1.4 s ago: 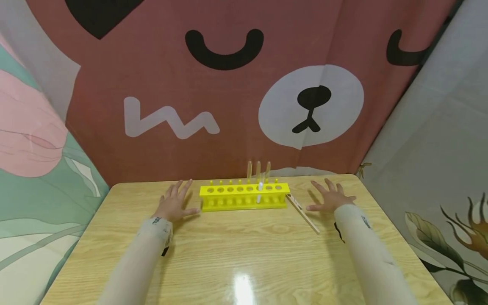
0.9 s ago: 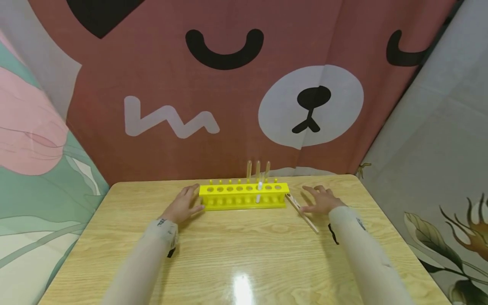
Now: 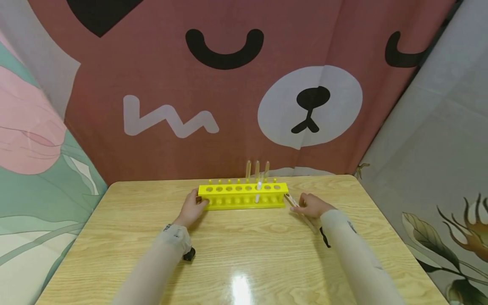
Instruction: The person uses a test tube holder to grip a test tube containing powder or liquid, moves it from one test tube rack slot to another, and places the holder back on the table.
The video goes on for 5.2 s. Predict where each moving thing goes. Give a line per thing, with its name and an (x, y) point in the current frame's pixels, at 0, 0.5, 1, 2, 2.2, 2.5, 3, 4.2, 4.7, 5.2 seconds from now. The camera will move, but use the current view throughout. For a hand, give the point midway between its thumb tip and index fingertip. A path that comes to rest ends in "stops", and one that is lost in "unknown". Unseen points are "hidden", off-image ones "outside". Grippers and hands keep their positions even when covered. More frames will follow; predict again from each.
wooden test tube holder: (299, 210) (298, 209) (297, 208) (297, 206) (298, 205) (299, 203) (300, 203) (305, 192) (301, 187) (295, 185)
right hand: (298, 209) (298, 212) (298, 211) (298, 209) (298, 208) (299, 207) (303, 208) (307, 199) (304, 193) (298, 192)

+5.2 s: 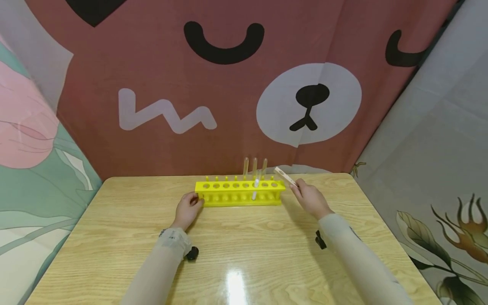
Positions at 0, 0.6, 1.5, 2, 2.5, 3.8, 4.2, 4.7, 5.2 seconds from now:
wooden test tube holder: (292, 183) (285, 182) (278, 177) (275, 176) (272, 179) stops
right hand: (295, 190) (288, 190) (281, 185) (278, 186) (276, 188) stops

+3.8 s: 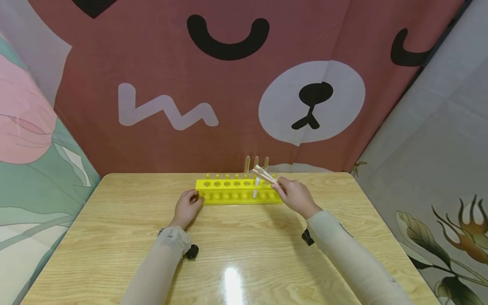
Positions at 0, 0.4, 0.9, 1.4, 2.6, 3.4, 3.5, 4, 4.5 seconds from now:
wooden test tube holder: (271, 180) (270, 182) (271, 181) (271, 181) (274, 180) (280, 172) (280, 172) (286, 167) (291, 165)
test tube with white powder: (258, 181) (258, 181) (258, 181) (257, 181) (258, 180) (262, 174) (263, 173) (268, 168) (272, 166)
right hand: (277, 189) (276, 190) (277, 190) (276, 190) (277, 188) (282, 181) (283, 180) (290, 176) (294, 173)

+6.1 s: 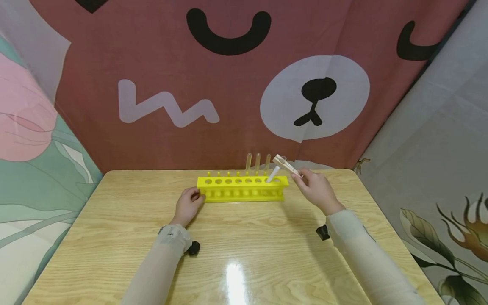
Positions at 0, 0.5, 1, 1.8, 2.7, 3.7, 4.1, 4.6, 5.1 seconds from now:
wooden test tube holder: (292, 169) (290, 170) (288, 173) (285, 177) (284, 177) stops
test tube with white powder: (276, 170) (275, 171) (273, 174) (270, 179) stops
right hand: (297, 179) (295, 180) (292, 182) (290, 185) stops

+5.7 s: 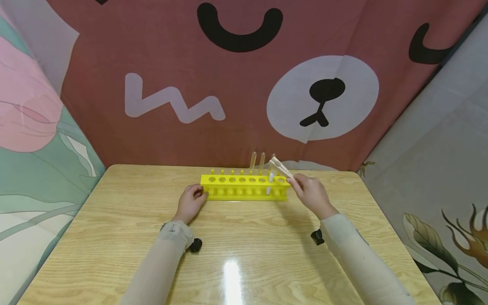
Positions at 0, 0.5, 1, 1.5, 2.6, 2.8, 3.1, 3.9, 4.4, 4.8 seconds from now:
wooden test tube holder: (287, 172) (290, 171) (292, 172) (296, 174) (304, 182) (304, 183) (304, 185) (307, 192) (306, 196) (307, 198)
right hand: (292, 183) (294, 181) (296, 181) (299, 182) (307, 190) (306, 191) (306, 192) (307, 196) stops

